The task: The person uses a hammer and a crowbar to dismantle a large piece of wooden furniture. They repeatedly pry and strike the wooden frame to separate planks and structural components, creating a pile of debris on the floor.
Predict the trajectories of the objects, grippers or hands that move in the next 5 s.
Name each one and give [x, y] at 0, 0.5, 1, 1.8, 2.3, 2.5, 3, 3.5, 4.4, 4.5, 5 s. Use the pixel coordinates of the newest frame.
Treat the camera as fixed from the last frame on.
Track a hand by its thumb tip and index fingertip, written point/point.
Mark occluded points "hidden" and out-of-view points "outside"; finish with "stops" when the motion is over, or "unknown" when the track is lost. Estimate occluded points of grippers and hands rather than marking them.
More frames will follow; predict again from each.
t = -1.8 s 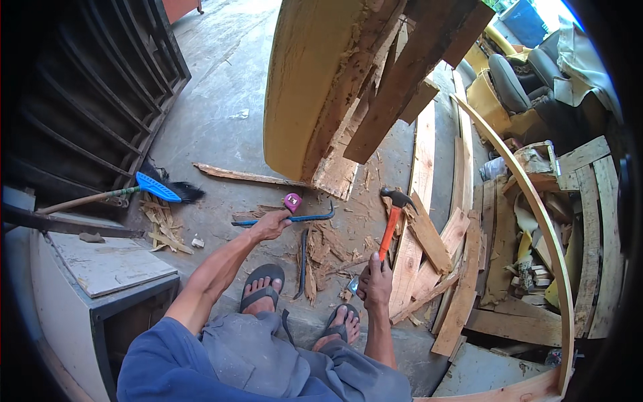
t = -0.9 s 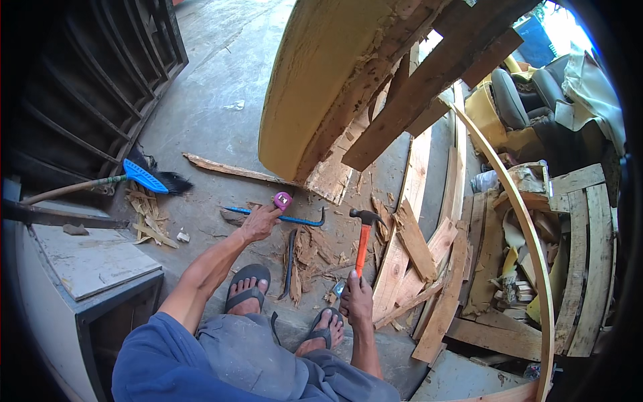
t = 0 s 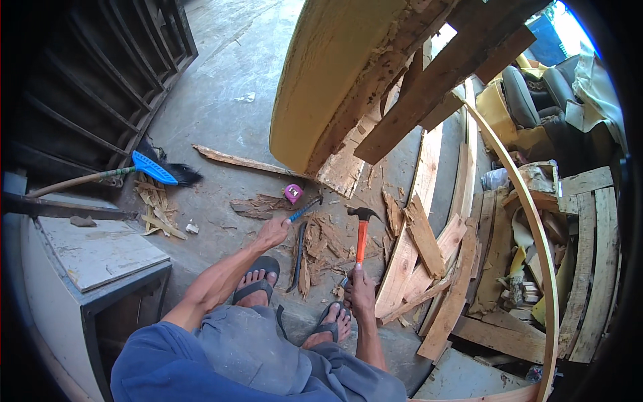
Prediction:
claw hammer with orange handle: [362, 237] [324, 245] [329, 218] [353, 256] [351, 256] [353, 256] [357, 259] [396, 242] hidden [609, 268] [505, 251]
blue crowbar: [289, 219] [257, 236] [267, 254] [275, 254] [275, 251] [279, 250] [280, 247] [239, 248] [170, 367] [158, 361] [89, 125]
left hand: [289, 220]/[285, 224] [253, 241]/[249, 249] [265, 257]/[256, 256] [275, 258]/[267, 257] [275, 257]/[266, 257] [278, 253]/[269, 254] [279, 248]/[269, 249] [236, 259]/[228, 260] [166, 382]/[159, 376] [154, 378]/[154, 376] [91, 124]/[93, 187]
right hand: [359, 264]/[349, 279] [325, 264]/[321, 273] [331, 250]/[338, 243] [347, 270]/[345, 273] [339, 269]/[337, 276] [343, 260]/[341, 268] [353, 255]/[347, 262] [388, 262]/[377, 268] unknown

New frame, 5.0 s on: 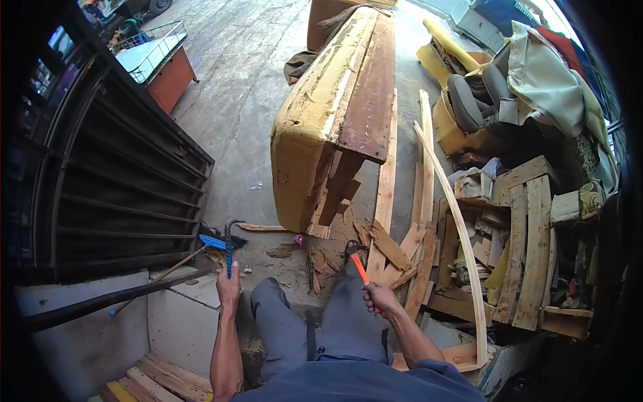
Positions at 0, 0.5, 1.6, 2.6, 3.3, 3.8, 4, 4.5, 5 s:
claw hammer with orange handle: [360, 268] [374, 192] [392, 166] [370, 224] [408, 203] [368, 252] [360, 265] [359, 279] [335, 285]
blue crowbar: [229, 261] [270, 86] [271, 104] [312, 102] [308, 108] [290, 109] [296, 108] [240, 328] [261, 331]
left hand: [234, 263]/[236, 274] [291, 89]/[284, 109] [287, 111]/[272, 123] [300, 110]/[285, 119] [309, 112]/[290, 119] [320, 100]/[302, 107] [325, 108]/[304, 122] [253, 329]/[255, 335] [269, 341]/[267, 342]
right hand: [366, 282]/[363, 288] [373, 213]/[367, 220] [392, 190]/[388, 199] [385, 236]/[385, 249] [409, 230]/[413, 236] [372, 270]/[381, 275] [372, 280]/[380, 281] [370, 288]/[378, 293] [350, 288]/[356, 294]

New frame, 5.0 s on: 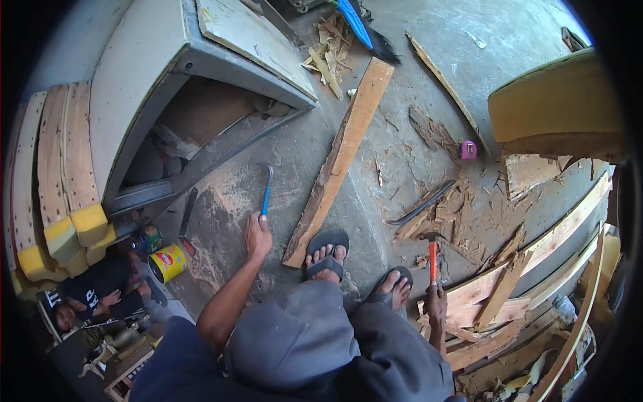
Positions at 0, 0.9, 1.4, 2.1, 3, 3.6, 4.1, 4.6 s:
blue crowbar: [265, 204] [278, 238] stops
long brown wooden plank: [341, 161] [330, 195] [351, 175] [369, 147] [458, 137] [418, 235] [409, 243] [383, 223]
left hand: [264, 216]/[259, 212] [322, 203]/[315, 197] [316, 199]/[309, 200] [319, 177]/[315, 186] [423, 232]/[433, 209] [370, 223]/[412, 207] [343, 240]/[341, 216] [329, 245]/[314, 227]
right hand: [434, 280]/[427, 292] [421, 245]/[424, 243] [422, 280]/[427, 273] [433, 290]/[450, 292] [461, 279]/[464, 265] [432, 291]/[432, 283] [495, 394]/[525, 383] unknown

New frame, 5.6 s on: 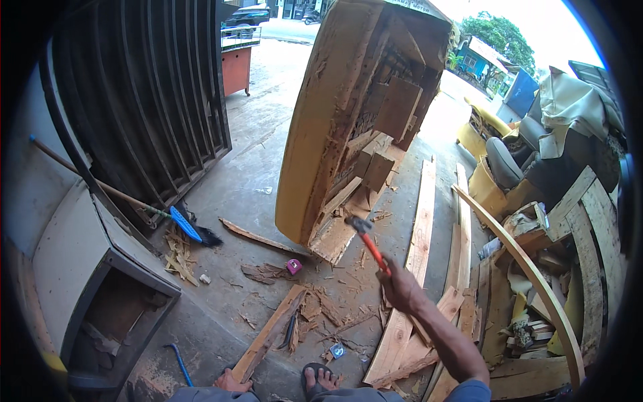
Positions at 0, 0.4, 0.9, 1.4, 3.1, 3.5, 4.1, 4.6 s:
claw hammer with orange handle: [372, 247] [426, 135] [403, 191] [410, 138] [412, 128] [370, 321] [357, 349] [357, 349]
orange-handled pliers: hidden hidden hidden hidden hidden hidden outside [373, 371]
left hand: [256, 386]/[232, 376] [261, 383]/[235, 373] [258, 381]/[232, 372] [257, 379]/[232, 370] [253, 378]/[231, 369] [251, 383]/[233, 374] [239, 395]/[237, 388] [245, 390]/[246, 381]
right hand: [383, 277]/[387, 265] [439, 162]/[446, 159] [435, 166]/[447, 160] [429, 159]/[440, 157] [427, 144]/[440, 147] [368, 333]/[372, 334] outside [360, 383]/[375, 378]

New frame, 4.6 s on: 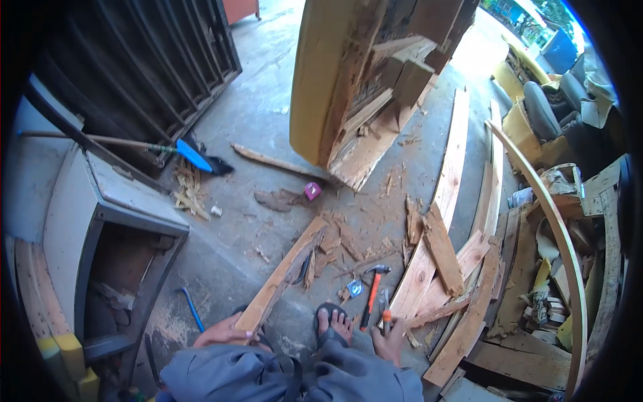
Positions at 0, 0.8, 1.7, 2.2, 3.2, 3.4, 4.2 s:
claw hammer with orange handle: [374, 291] [374, 291] [374, 291] [374, 291] [374, 291] [377, 288] [293, 258]
long brown wooden plank: [280, 276] [265, 295] [278, 303] [289, 293] [269, 286] [268, 282] [260, 275]
orange-handled pliers: [387, 316] [272, 293] [279, 296] [283, 292] [374, 290] [371, 296] [371, 296]
left hand: [253, 335]/[255, 323] [254, 323]/[255, 323] [275, 320]/[277, 320] [285, 319]/[285, 318] [256, 312]/[258, 308] [249, 310]/[250, 304] [239, 297]/[231, 299]
right hand: [373, 329]/[388, 323] [313, 304]/[312, 292] [327, 304]/[331, 297] [318, 309]/[318, 304] [379, 291]/[392, 284] [370, 303]/[380, 301] [300, 280]/[306, 279]

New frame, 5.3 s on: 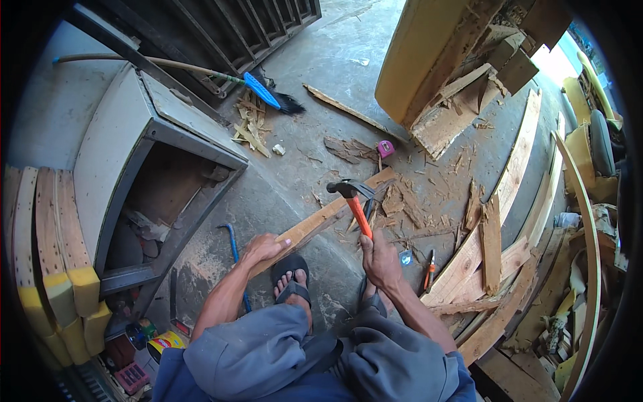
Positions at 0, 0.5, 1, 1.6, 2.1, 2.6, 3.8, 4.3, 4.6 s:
claw hammer with orange handle: [358, 213] [352, 235] [364, 234] [320, 189] [346, 218] [344, 224] [336, 223] [366, 213] [346, 230]
long brown wooden plank: [311, 224] [316, 224] [318, 227] [319, 224] [323, 224] [322, 225] [268, 248] [198, 170] [131, 182]
left hand: [289, 243]/[278, 243] [293, 241]/[280, 242] [294, 243]/[282, 245] [294, 241]/[284, 243] [300, 239]/[289, 243] [301, 241]/[288, 245] [230, 304]/[226, 310] [218, 265]/[238, 276] [167, 215]/[206, 218]
right hand: [362, 241]/[371, 240] [360, 249]/[370, 249] [371, 248]/[380, 249] [340, 213]/[351, 214] [366, 235]/[372, 234] [356, 252]/[364, 251] [337, 241]/[347, 243] [374, 226]/[380, 234] [364, 238]/[372, 245]

